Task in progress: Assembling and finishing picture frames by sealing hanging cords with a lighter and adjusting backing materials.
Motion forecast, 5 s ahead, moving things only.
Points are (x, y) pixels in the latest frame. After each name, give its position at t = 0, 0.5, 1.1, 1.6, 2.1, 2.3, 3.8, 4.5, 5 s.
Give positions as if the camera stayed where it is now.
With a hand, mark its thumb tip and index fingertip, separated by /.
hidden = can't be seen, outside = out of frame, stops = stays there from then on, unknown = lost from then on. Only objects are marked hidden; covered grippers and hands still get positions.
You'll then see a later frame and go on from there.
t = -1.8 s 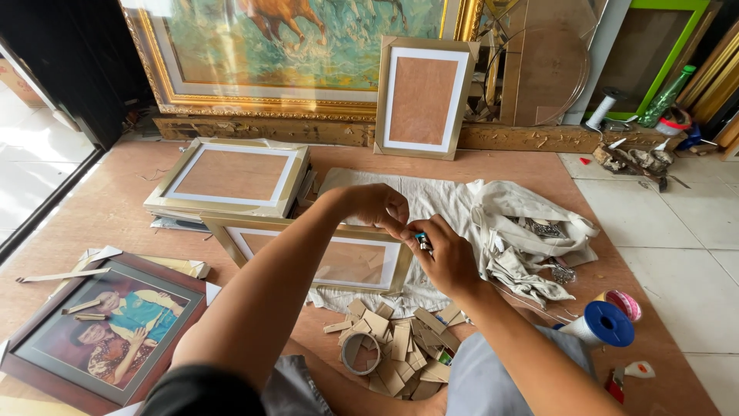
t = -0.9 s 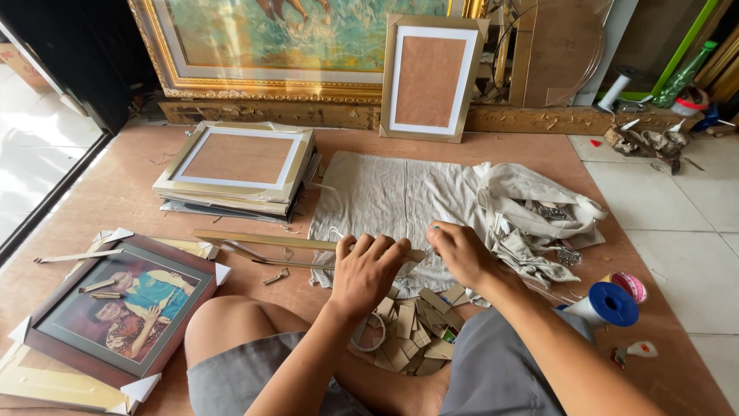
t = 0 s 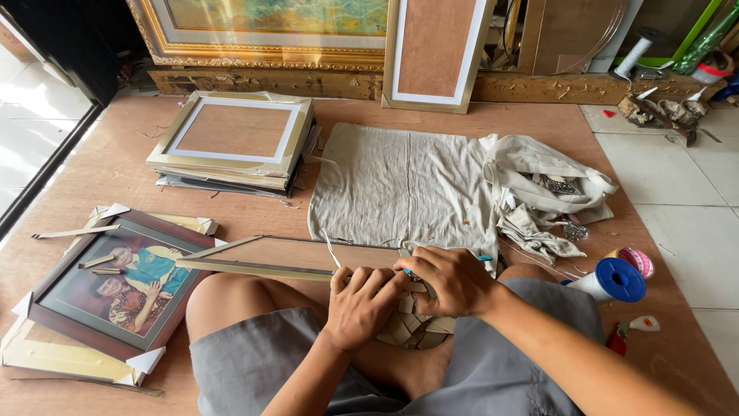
gold picture frame with white mat: (300, 259) (301, 260) (301, 258) (304, 234) (321, 202) (344, 192) (343, 176) (362, 172) (362, 171)
small blue metal stapler: (416, 275) (438, 268) (438, 266) (421, 234) (437, 192) (450, 214) (516, 135) (462, 166) (452, 170)
cardboard corner strip: (416, 287) (412, 286) (411, 284) (412, 247) (418, 174) (454, 174) (254, 138) (266, 127) (269, 125)
cardboard corner strip: hidden hidden hidden hidden hidden hidden (499, 90) (431, 131) (436, 124)
left hand: (397, 283)/(400, 272) (407, 292)/(403, 255) (407, 287)/(401, 257) (406, 250)/(403, 215) (226, 173)/(188, 183) (247, 147)/(260, 168) (434, 159)/(409, 132) (429, 136)/(426, 120) (435, 134)/(429, 117)
right hand: (408, 296)/(399, 267) (413, 288)/(412, 271) (405, 294)/(414, 273) (410, 254)/(407, 228) (432, 164)/(422, 164) (470, 167)/(459, 164) (505, 104)/(507, 71) (445, 141)/(448, 138) (442, 133)/(450, 137)

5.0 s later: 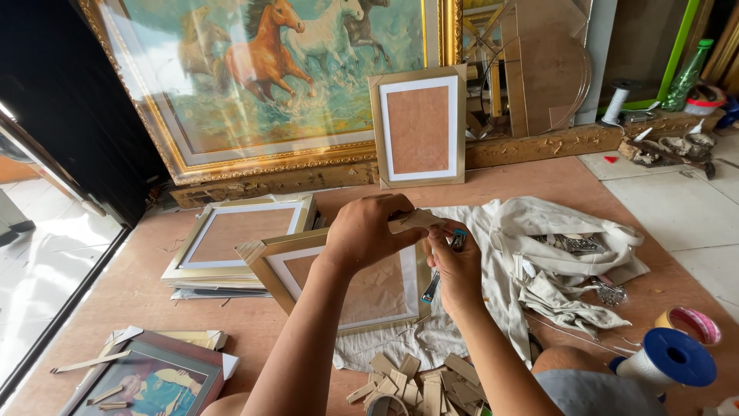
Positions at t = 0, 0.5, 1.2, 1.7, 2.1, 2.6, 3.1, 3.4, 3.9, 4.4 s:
gold picture frame with white mat: (349, 281) (351, 279) (351, 275) (350, 279) (344, 285) (339, 295) (317, 382) (317, 410) outside outside
small blue metal stapler: (446, 262) (452, 258) (425, 252) (443, 246) (455, 247) (487, 281) (483, 328) (462, 391) outside outside
cardboard corner strip: (251, 252) (251, 247) (254, 241) (249, 252) (246, 255) (242, 279) (210, 398) outside outside outside
cardboard corner strip: (418, 221) (423, 216) (419, 207) (420, 217) (425, 221) (430, 243) (447, 370) outside outside outside
left hand: (417, 233)/(410, 216) (416, 223)/(404, 214) (417, 215)/(406, 210) (417, 223)/(405, 221) (421, 221)/(421, 217) (427, 250)/(417, 246) (438, 382)/(431, 365) outside outside outside
right hand: (428, 227)/(437, 228) (437, 230)/(446, 227) (420, 251)/(432, 215) (431, 235)/(437, 207) (431, 228)/(448, 220) (487, 216)/(468, 236) (475, 362)/(468, 304) outside/(444, 369) outside/(441, 407) outside

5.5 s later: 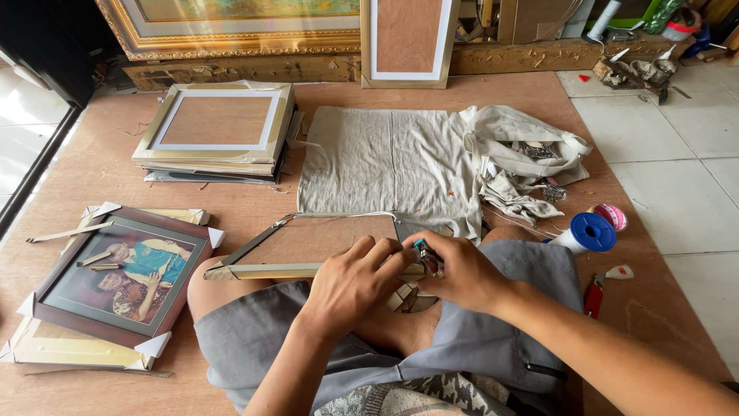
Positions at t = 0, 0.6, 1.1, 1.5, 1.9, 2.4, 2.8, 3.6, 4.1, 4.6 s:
gold picture frame with white mat: (316, 246) (313, 243) (312, 242) (312, 240) (310, 240) (309, 242) (309, 239) (306, 224) (302, 226) (303, 239)
small blue metal stapler: (427, 255) (459, 252) (468, 250) (460, 250) (466, 249) (453, 253) (466, 211) (454, 242) (454, 224) (431, 225)
cardboard corner strip: (221, 273) (219, 264) (219, 261) (221, 258) (220, 258) (220, 260) (220, 257) (219, 237) (211, 232) (209, 257)
cardboard corner strip: (413, 270) (420, 257) (423, 251) (421, 251) (421, 250) (418, 252) (417, 249) (413, 214) (418, 224) (404, 254)
left hand: (399, 273)/(407, 256) (399, 269)/(403, 257) (401, 267)/(405, 253) (405, 266)/(407, 252) (403, 265)/(407, 251) (404, 267)/(406, 256) (405, 261)/(407, 248) (412, 223)/(405, 210) (412, 233)/(415, 215) (398, 262)/(397, 246)
right hand: (419, 279)/(407, 249) (427, 256)/(440, 253) (437, 254)/(453, 253) (431, 254)/(450, 255) (432, 251)/(452, 254) (426, 248)/(442, 254) (434, 212)/(448, 210) (423, 231)/(442, 238) (417, 228)/(445, 230) (417, 233)/(423, 238)

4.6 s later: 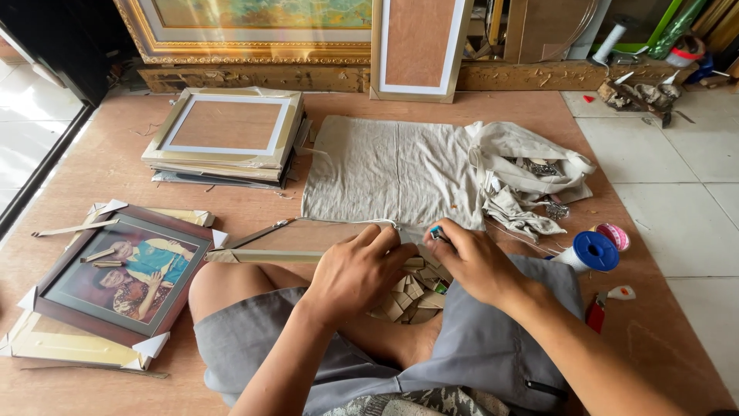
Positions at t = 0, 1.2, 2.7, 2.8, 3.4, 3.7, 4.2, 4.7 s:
gold picture frame with white mat: (314, 243) (312, 245) (297, 196) (303, 194) (321, 180) (304, 208) (313, 250) (314, 251)
small blue metal stapler: (440, 235) (425, 263) (439, 199) (442, 184) (445, 158) (438, 209) (446, 253) (431, 267)
cardboard corner strip: (222, 257) (219, 258) (216, 177) (222, 164) (229, 143) (217, 193) (222, 272) (223, 273)
cardboard corner strip: (413, 262) (409, 268) (400, 203) (404, 185) (409, 164) (404, 214) (410, 282) (411, 285)
left hand: (407, 270)/(407, 253) (391, 267)/(418, 230) (400, 206)/(391, 198) (404, 190)/(392, 183) (407, 164)/(395, 160) (406, 224)/(399, 207) (400, 284)/(407, 273) (396, 286)/(405, 277)
right hand: (426, 242)/(431, 247) (418, 269)/(417, 243) (407, 211)/(414, 190) (408, 197)/(415, 177) (425, 170)/(418, 159) (414, 226)/(413, 209) (430, 265)/(427, 243) (414, 279)/(418, 259)

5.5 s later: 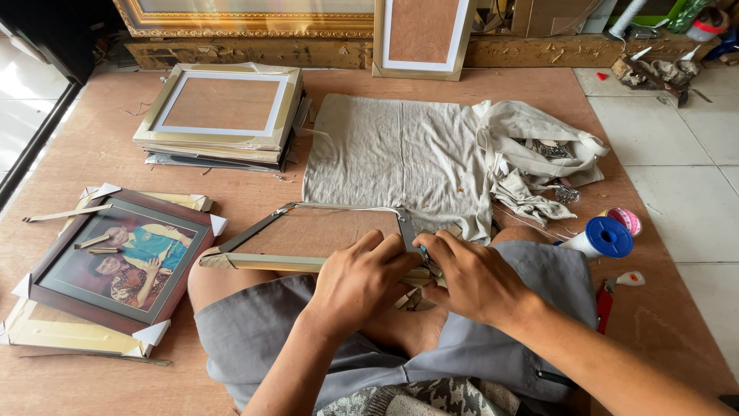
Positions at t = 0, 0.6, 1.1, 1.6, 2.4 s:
gold picture frame with white mat: (316, 239) (315, 241) (311, 237) (307, 233) (321, 153)
small blue metal stapler: (430, 259) (429, 264) (427, 264) (424, 260) (459, 125)
cardboard corner strip: (216, 261) (214, 258) (213, 255) (208, 243) (223, 106)
cardboard corner strip: (417, 274) (413, 269) (412, 268) (406, 262) (415, 138)
left hand: (405, 281)/(409, 267) (402, 275)/(407, 241) (404, 273)/(427, 234) (394, 272)/(409, 232) (417, 140)/(405, 136)
right hand: (431, 280)/(417, 241) (420, 271)/(427, 257) (414, 271)/(430, 256) (412, 266)/(407, 240) (428, 131)/(424, 124)

